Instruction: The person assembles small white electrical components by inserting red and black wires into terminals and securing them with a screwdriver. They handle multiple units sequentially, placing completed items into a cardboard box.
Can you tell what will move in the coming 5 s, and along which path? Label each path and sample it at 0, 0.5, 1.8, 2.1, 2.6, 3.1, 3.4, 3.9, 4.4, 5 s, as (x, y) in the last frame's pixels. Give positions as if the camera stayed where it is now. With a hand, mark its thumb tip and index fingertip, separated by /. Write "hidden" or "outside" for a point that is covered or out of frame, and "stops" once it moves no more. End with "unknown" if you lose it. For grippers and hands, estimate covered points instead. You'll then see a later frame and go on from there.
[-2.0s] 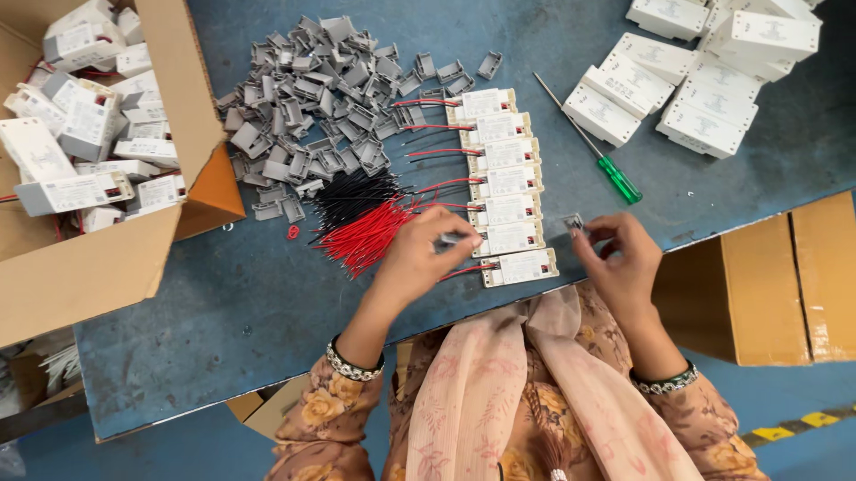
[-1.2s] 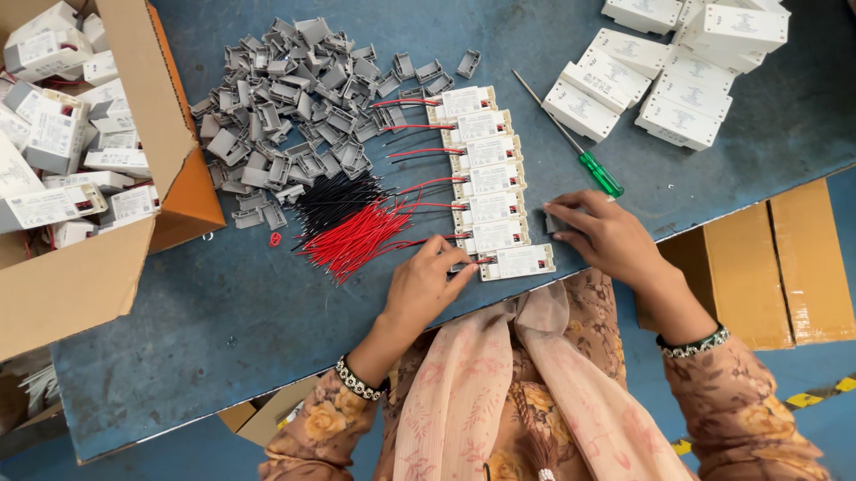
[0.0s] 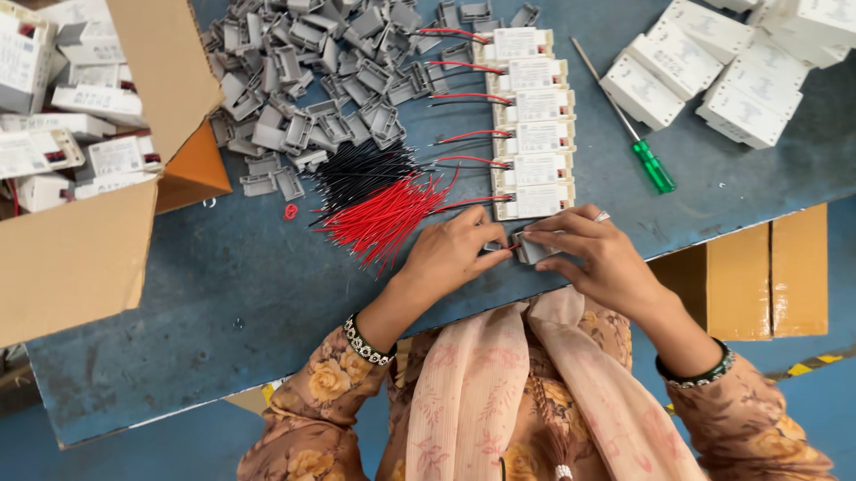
gray plastic end cap: hidden hidden (489, 237) (523, 221) (530, 224) (535, 173) (531, 155) (497, 177) (514, 191) (506, 202)
left hand: (507, 258)/(499, 247) (506, 260)/(497, 248) (516, 234)/(525, 238) (510, 229)/(519, 225) (513, 237)/(511, 235) (486, 205)/(481, 193) (491, 214)/(485, 202) (483, 204)/(474, 196) (488, 208)/(482, 202) (487, 209)/(476, 204)
right hand: (542, 270)/(528, 235) (541, 265)/(522, 232) (510, 250)/(511, 228) (537, 233)/(536, 221) (535, 245)/(525, 209) (534, 193)/(530, 154) (532, 172)/(532, 135) (494, 196)/(490, 158) (520, 207)/(505, 171) (514, 220)/(498, 184)

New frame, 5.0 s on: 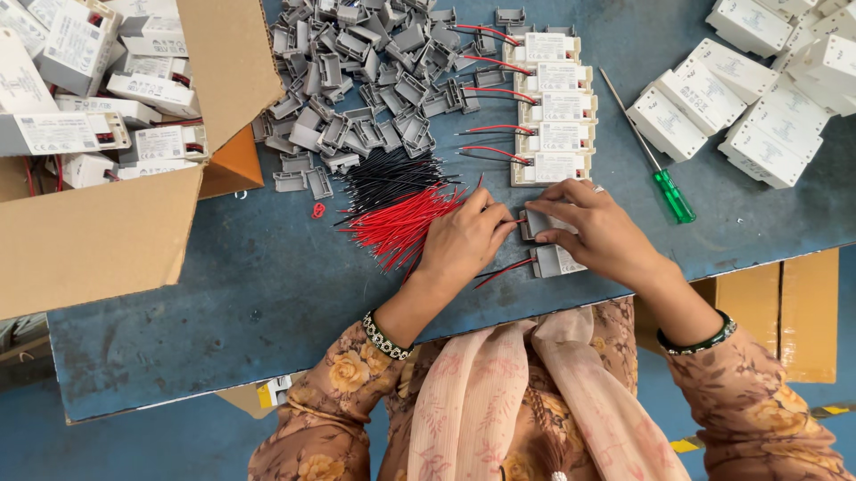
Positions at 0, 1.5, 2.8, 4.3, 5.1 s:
white wired driver module: (551, 167) (551, 167) (551, 167) (549, 174) (555, 186)
gray plastic end cap: hidden hidden (542, 245) (525, 175) (530, 186)
left hand: (514, 228)/(504, 223) (482, 180)/(495, 185) (530, 233)/(540, 227) (502, 186)/(495, 179) (505, 192)/(498, 186)
right hand: (540, 241)/(527, 205) (552, 165)/(549, 192) (552, 260)/(554, 239) (528, 191)/(520, 160) (528, 205)/(527, 174)

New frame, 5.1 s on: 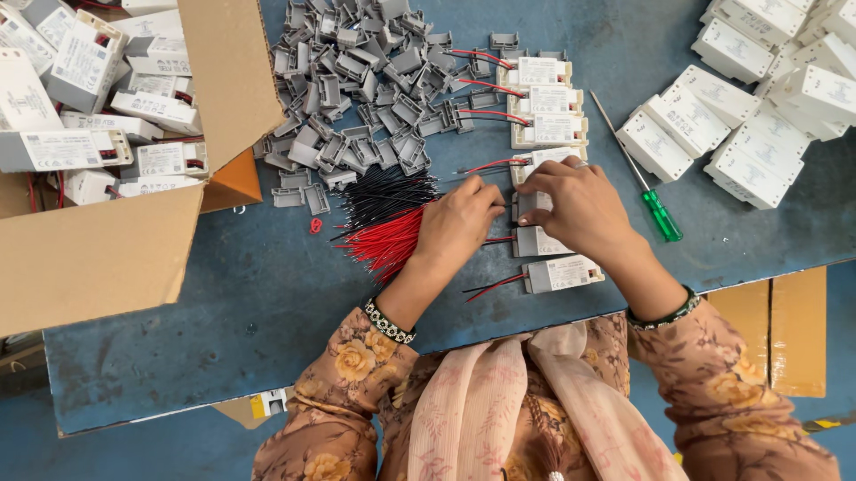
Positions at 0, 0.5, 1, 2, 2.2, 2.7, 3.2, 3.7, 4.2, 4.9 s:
white wired driver module: (563, 274) (563, 274) (563, 274) (562, 275) (558, 285) (546, 292) (543, 196) (514, 209) stops
white wired driver module: (550, 240) (550, 240) (550, 240) (558, 250) (563, 244) (580, 242) (590, 183) (220, 2) hidden hidden
white wired driver module: (550, 204) (557, 207) (577, 202) (570, 216) (570, 216) (589, 211) (588, 155) outside hidden hidden
gray plastic end cap: (536, 278) (536, 278) (536, 278) (538, 284) (537, 284) (550, 278) (525, 234) (497, 187) stops
gray plastic end cap: (526, 242) (526, 242) (526, 242) (536, 259) (541, 255) (566, 253) hidden hidden hidden hidden
gray plastic end cap: (526, 204) (542, 211) (545, 217) (549, 231) (549, 231) (573, 225) (583, 156) hidden hidden hidden
left hand: (502, 211)/(495, 205) (523, 224)/(515, 217) (522, 227)/(512, 218) (521, 293)/(519, 261) (525, 284)/(526, 259) (558, 276)/(560, 255) (541, 162)/(543, 135) outside outside (474, 160)/(482, 155)
right hand: (524, 223)/(523, 194) (595, 139)/(585, 188) (547, 161)/(559, 207) (624, 242)/(612, 272) (629, 239)/(613, 268) (631, 240)/(613, 267) (630, 233)/(614, 260) (619, 234)/(606, 260) stops

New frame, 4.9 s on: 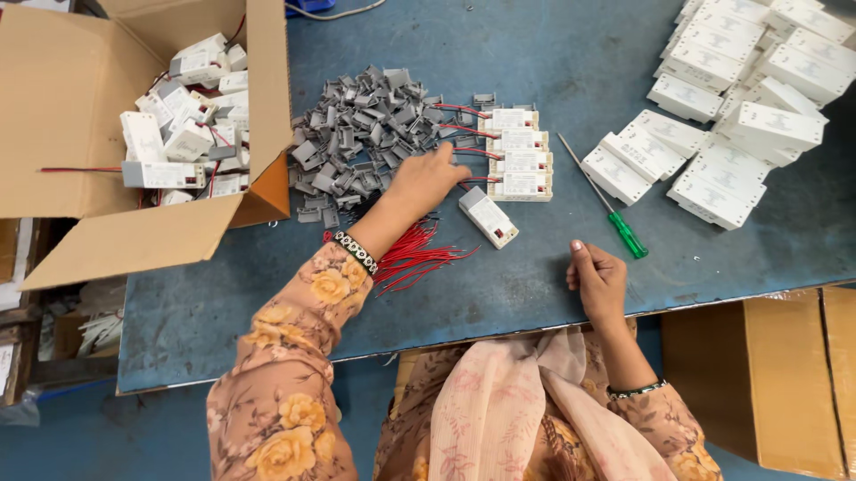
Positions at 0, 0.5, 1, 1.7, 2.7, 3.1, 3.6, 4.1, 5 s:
white wired driver module: (488, 218) (492, 221) (531, 269) (524, 300) hidden hidden hidden hidden hidden
white wired driver module: (520, 186) (520, 186) (520, 186) (520, 186) (517, 193) (526, 202) (544, 285) (547, 286) (552, 287)
white wired driver module: (520, 163) (520, 163) (520, 163) (520, 163) (516, 169) (525, 178) (543, 255) stops
white wired driver module: (518, 140) (518, 140) (518, 140) (518, 140) (513, 146) (522, 156) (543, 228) stops
white wired driver module: (508, 120) (508, 120) (508, 120) (508, 120) (508, 124) (516, 135) (535, 204) stops
gray plastic end cap: hidden hidden hidden hidden hidden hidden (507, 307) (552, 300) (546, 276)
left hand: (455, 182)/(462, 177) (462, 194)/(464, 186) (500, 266)/(504, 263) (498, 300)/(494, 297) (494, 267)/(487, 264) (497, 272)/(499, 278) (490, 270)/(531, 287) (537, 305)/(544, 299) (509, 279)/(512, 269)
right hand: (577, 243)/(570, 268) (575, 245)/(569, 270) (520, 286)/(530, 252) (502, 308)/(509, 288) (492, 190)/(510, 134) (495, 156)/(513, 118) (531, 258)/(530, 222) (554, 307)/(564, 292) (557, 295)/(557, 269)

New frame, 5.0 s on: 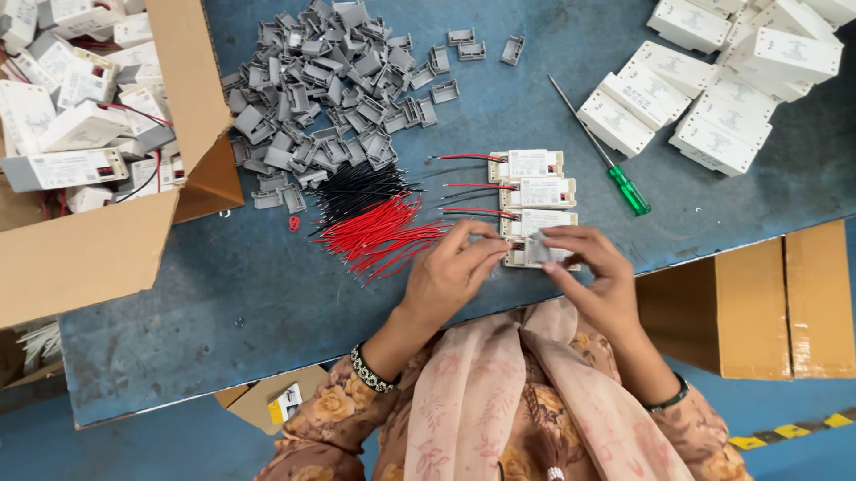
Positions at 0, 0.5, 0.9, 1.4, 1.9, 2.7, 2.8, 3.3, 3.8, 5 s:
white wired driver module: (540, 254) (545, 263) (547, 267) (559, 267) (554, 266) hidden hidden hidden hidden hidden
white wired driver module: (539, 223) (539, 223) (539, 223) (539, 223) (539, 223) (539, 223) (539, 223) (539, 223) (539, 223) (557, 246)
gray plastic end cap: (536, 250) (526, 267) (527, 273) (529, 273) (530, 273) hidden hidden hidden hidden hidden
gray plastic end cap: hidden hidden hidden hidden hidden (459, 280) (510, 305) (550, 296) (542, 278) (537, 257)
left hand: (498, 259)/(501, 247) (509, 282)/(505, 274) (511, 285)/(503, 276) (515, 287)/(502, 277) (519, 284)/(513, 276) (421, 227)/(458, 218) (476, 245)/(517, 248) (537, 299)/(549, 286) (528, 286)/(534, 283) (517, 254)/(511, 240)
right hand: (550, 269)/(549, 242) (542, 283)/(529, 260) (542, 288)/(529, 265) (550, 225)/(549, 267) (650, 196)/(632, 251) (553, 279)/(554, 269) (516, 315)/(520, 287) (574, 283)/(571, 276) (539, 298)/(554, 256) (537, 267)/(528, 230)

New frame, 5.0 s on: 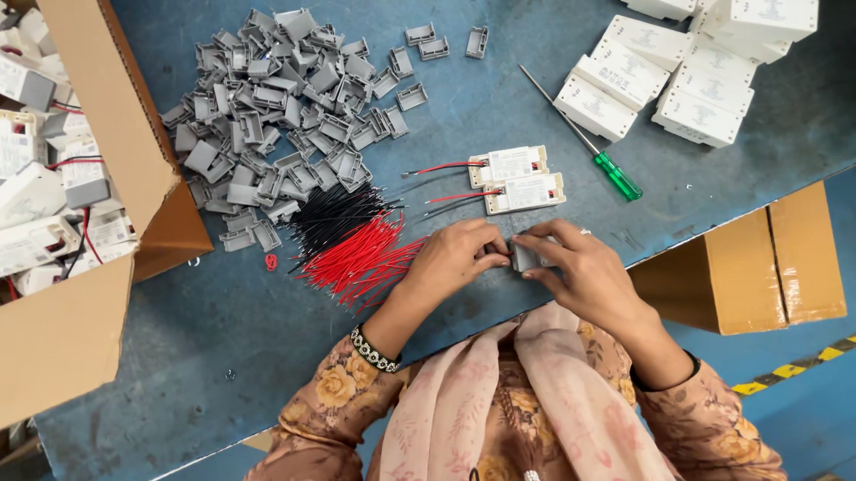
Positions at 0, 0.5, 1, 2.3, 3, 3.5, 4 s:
white wired driver module: (548, 250) (548, 250) (548, 256) (553, 249) outside outside outside
gray plastic end cap: (526, 255) (528, 257) (528, 259) (513, 248) outside outside outside
left hand: (507, 262)/(499, 247) (506, 263)/(497, 249) (502, 273)/(492, 256) (510, 277)/(508, 235) outside (356, 143)/(332, 116) (362, 139)/(349, 131)
right hand: (530, 276)/(517, 239) (535, 276)/(522, 241) (583, 237)/(585, 245) (539, 240)/(535, 277) (611, 213)/(601, 244) (587, 221)/(580, 247) (577, 223)/(576, 250)

